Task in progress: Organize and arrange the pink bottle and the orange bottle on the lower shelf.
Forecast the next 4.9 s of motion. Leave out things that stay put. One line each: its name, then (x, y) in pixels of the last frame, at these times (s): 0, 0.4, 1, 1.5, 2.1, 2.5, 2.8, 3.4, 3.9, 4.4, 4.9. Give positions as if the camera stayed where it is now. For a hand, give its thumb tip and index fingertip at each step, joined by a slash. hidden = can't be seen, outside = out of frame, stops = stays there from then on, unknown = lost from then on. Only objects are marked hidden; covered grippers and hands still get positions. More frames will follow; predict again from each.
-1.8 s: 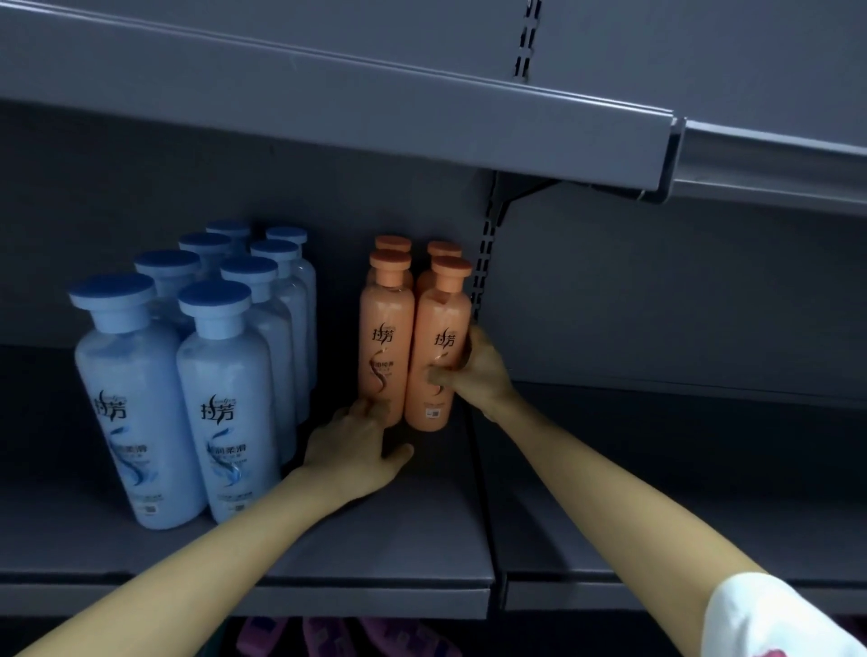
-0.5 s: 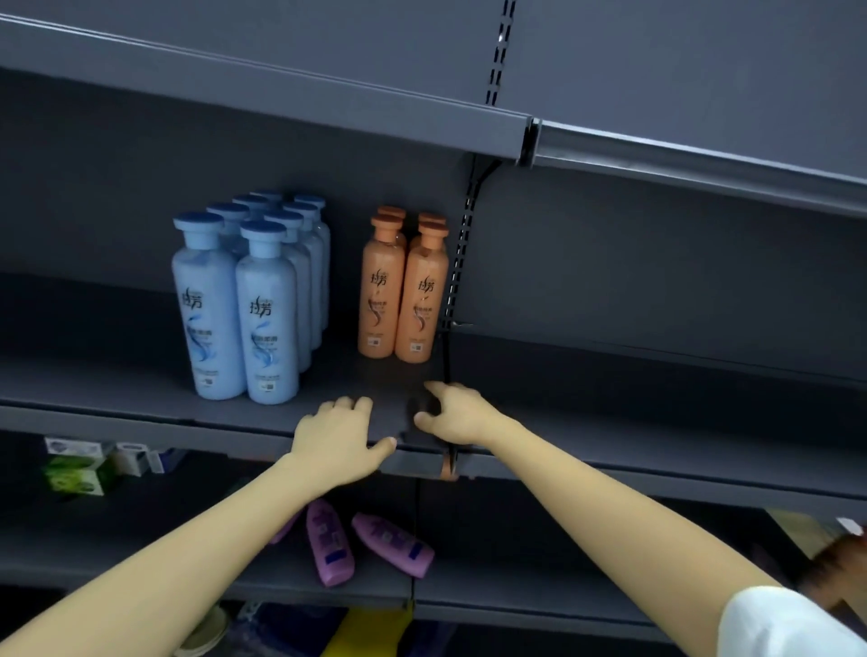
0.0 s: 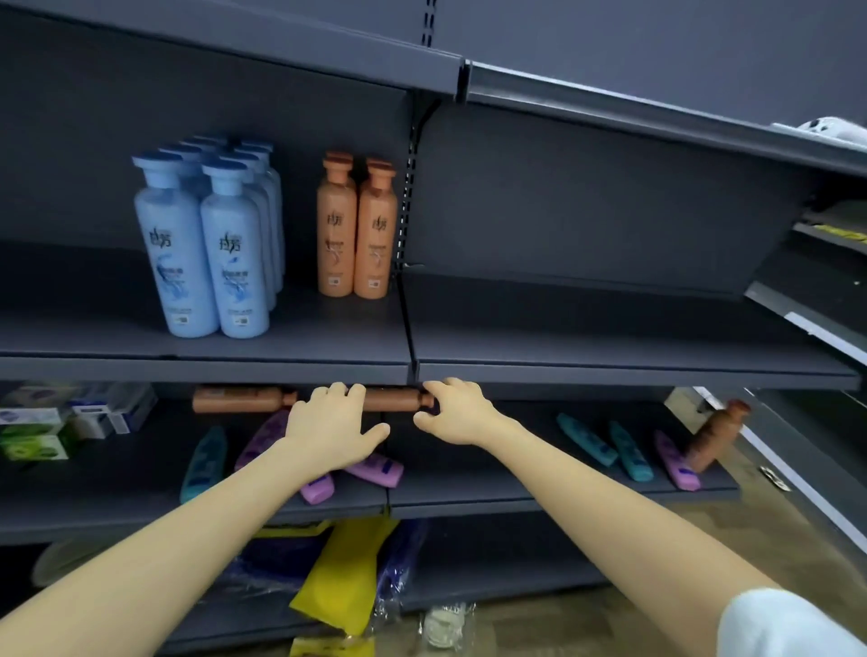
left hand: (390, 417)/(361, 387) (451, 474)/(425, 434) (601, 518)/(570, 472) (713, 544)/(675, 493) (845, 583)/(795, 532) outside/(823, 535) (858, 548)/(815, 506) (820, 475)/(791, 451) (806, 460)/(780, 440) (806, 461)/(775, 439) (786, 490)/(750, 470)
right hand: (415, 413)/(426, 388) (482, 482)/(493, 440) (633, 530)/(643, 492) (734, 557)/(737, 523) outside outside outside (837, 489)/(844, 485) (825, 478)/(833, 474) (810, 471)/(810, 465) (790, 500)/(784, 491)

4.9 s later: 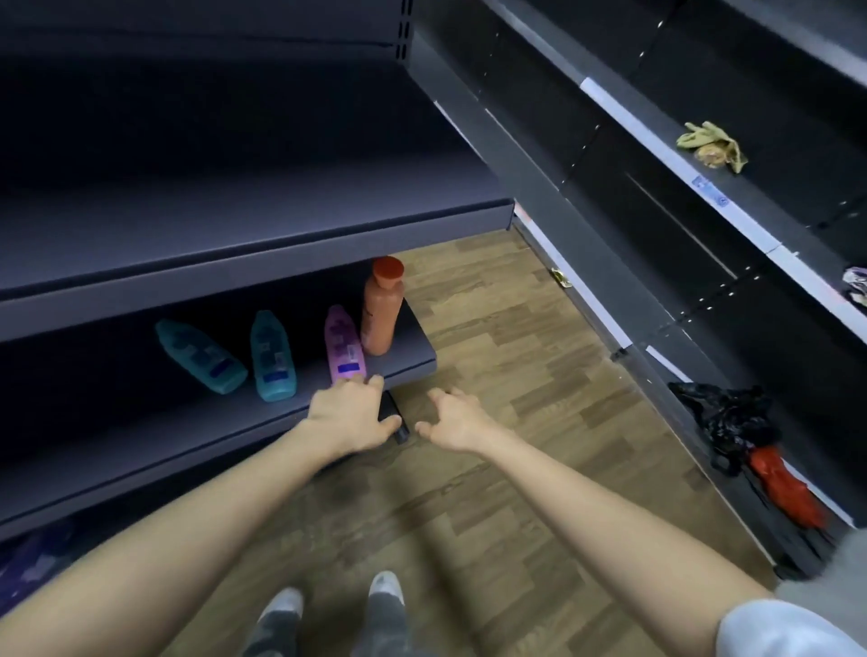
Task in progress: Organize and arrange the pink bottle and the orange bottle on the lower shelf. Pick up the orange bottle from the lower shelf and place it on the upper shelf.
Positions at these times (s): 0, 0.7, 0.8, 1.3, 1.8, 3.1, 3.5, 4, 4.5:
orange shampoo bottle: (382, 307) (382, 307) (382, 307) (382, 307) (382, 307) (384, 305) (398, 322) (362, 370) (296, 472)
pink bottle: (344, 345) (344, 345) (344, 345) (340, 349) (323, 340) stops
left hand: (402, 413)/(377, 381) (369, 411)/(347, 387) (362, 412)/(340, 387) (349, 405)/(332, 379) (334, 402)/(318, 377) (367, 381)/(352, 358) (373, 378)/(353, 342) (320, 444)/(306, 382) (209, 537)/(224, 456)
right hand: (413, 421)/(430, 392) (396, 448)/(399, 425) (388, 443)/(391, 420) (345, 381)/(346, 351) (326, 372)/(320, 343) (361, 330)/(384, 304) (363, 343)/(386, 326) (342, 365)/(345, 370) (260, 452)/(253, 475)

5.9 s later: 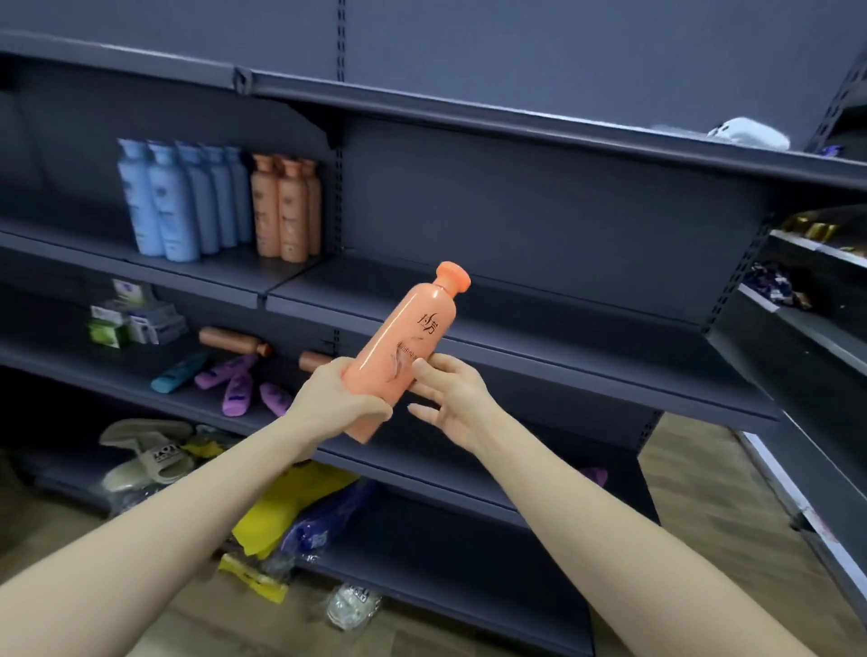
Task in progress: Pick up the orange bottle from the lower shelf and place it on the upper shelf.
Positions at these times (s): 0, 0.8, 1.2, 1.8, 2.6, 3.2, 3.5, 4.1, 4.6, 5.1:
orange shampoo bottle: (401, 352) (325, 297) (258, 321) (167, 338) (111, 277) (164, 237) (178, 215) (225, 203) (242, 205) (243, 204)
left hand: (398, 412)/(378, 371) (352, 355)/(320, 338) (259, 371)/(212, 363) (115, 414)/(60, 412) (58, 353)/(36, 340) (160, 302)/(150, 292) (201, 262)/(188, 247) (245, 242)/(228, 230) (261, 242)/(242, 227) (265, 241)/(250, 227)
right hand: (408, 363)/(407, 359) (299, 310)/(312, 294) (235, 339)/(254, 307) (151, 361)/(174, 328) (114, 292)/(147, 272) (169, 253)/(198, 237) (174, 231)/(206, 218) (228, 222)/(245, 212) (281, 252)/(297, 254) (283, 256)/(300, 259)

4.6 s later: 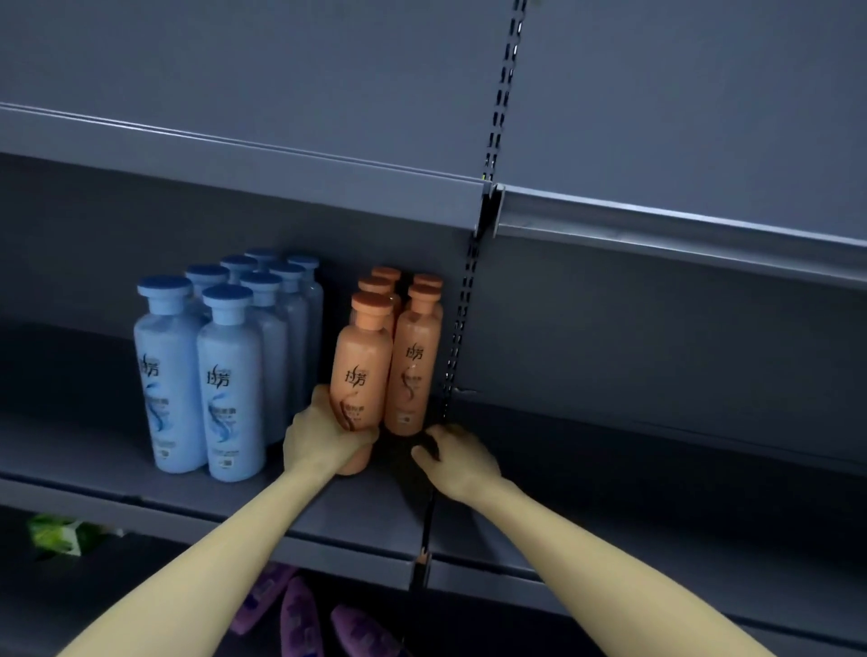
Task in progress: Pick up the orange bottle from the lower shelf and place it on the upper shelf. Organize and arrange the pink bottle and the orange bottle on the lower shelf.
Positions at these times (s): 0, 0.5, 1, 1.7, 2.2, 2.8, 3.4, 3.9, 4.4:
left hand: (378, 430)/(336, 399) (379, 422)/(344, 392) (378, 423)/(345, 391) (374, 418)/(347, 384) (370, 429)/(341, 398) (359, 476)/(343, 437) (391, 595)/(374, 539) outside outside
right hand: (412, 443)/(423, 431) (411, 446)/(424, 437) (405, 452)/(423, 442) (404, 452)/(424, 443) (400, 464)/(423, 451) (390, 495)/(414, 476) (426, 607)/(453, 581) outside outside

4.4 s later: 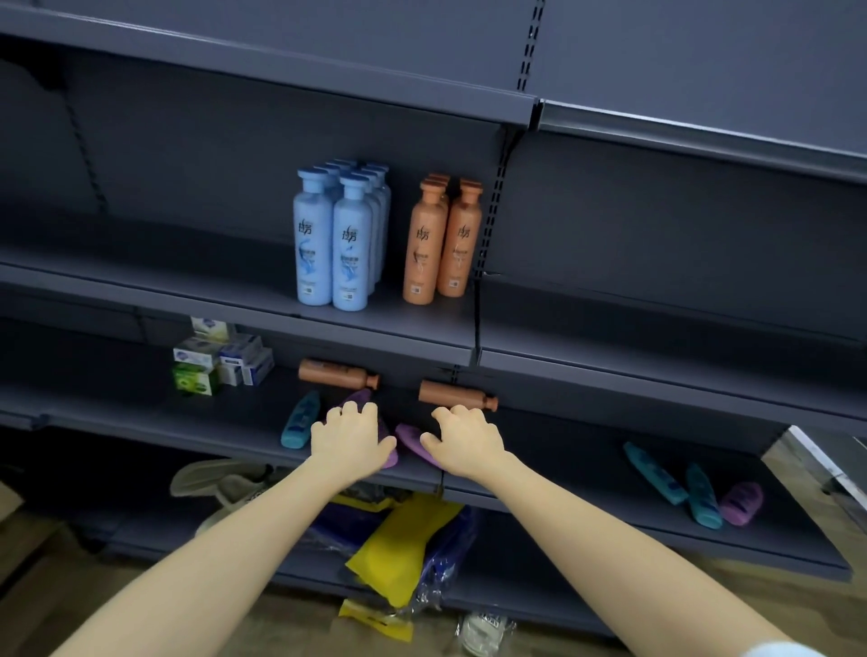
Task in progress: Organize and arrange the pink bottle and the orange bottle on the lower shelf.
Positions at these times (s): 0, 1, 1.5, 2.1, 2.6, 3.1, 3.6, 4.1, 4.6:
teal bottle: (301, 420) (301, 420) (301, 420) (301, 420) (301, 420) (301, 420) (306, 410) (286, 412) (231, 404)
pink bottle: (355, 401) (355, 401) (355, 401) (355, 401) (355, 401) (355, 401) (346, 406) (337, 409) (268, 410)
left hand: (394, 433)/(371, 412) (242, 406)/(229, 387) (238, 430)/(234, 412) (286, 448)/(283, 432) (298, 464)/(294, 447) (303, 454)/(293, 424) (309, 435)/(303, 405) (284, 435)/(280, 404) (231, 428)/(226, 397)
right hand: (425, 431)/(436, 415) (277, 411)/(300, 404) (258, 448)/(285, 436) (294, 461)/(314, 456) (313, 477)/(328, 474) (329, 452)/(342, 435) (326, 420)/(350, 403) (323, 432)/(343, 397) (257, 432)/(275, 395)

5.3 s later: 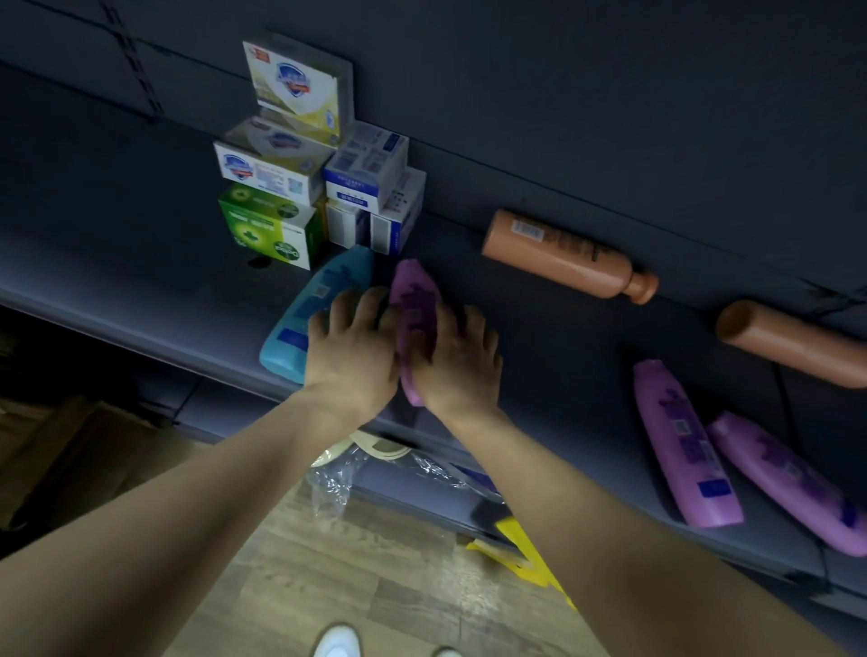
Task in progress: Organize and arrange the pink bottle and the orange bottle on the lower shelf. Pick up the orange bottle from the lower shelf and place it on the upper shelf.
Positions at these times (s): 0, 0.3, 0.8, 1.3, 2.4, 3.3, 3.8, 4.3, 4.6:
pink bottle: (416, 325) (434, 335) (436, 326) stops
orange shampoo bottle: (566, 257) (566, 257) (563, 257) (557, 290) (557, 352) (561, 417) (556, 467) (591, 394) (575, 418)
left hand: (387, 356)/(383, 319) (463, 322)/(458, 273) (518, 311)/(513, 263) (497, 326)/(493, 289) (472, 417)/(511, 317) (468, 413)/(540, 322) (476, 444)/(535, 384) (532, 448)/(524, 389) (535, 496)/(510, 436)
right hand: (415, 329)/(440, 294) (494, 325)/(517, 293) (555, 288)/(585, 230) (559, 329)/(579, 247) (544, 367)/(568, 337) (595, 395)/(512, 411) (596, 428)/(516, 465) (619, 456)/(587, 448) (585, 452)/(567, 415)

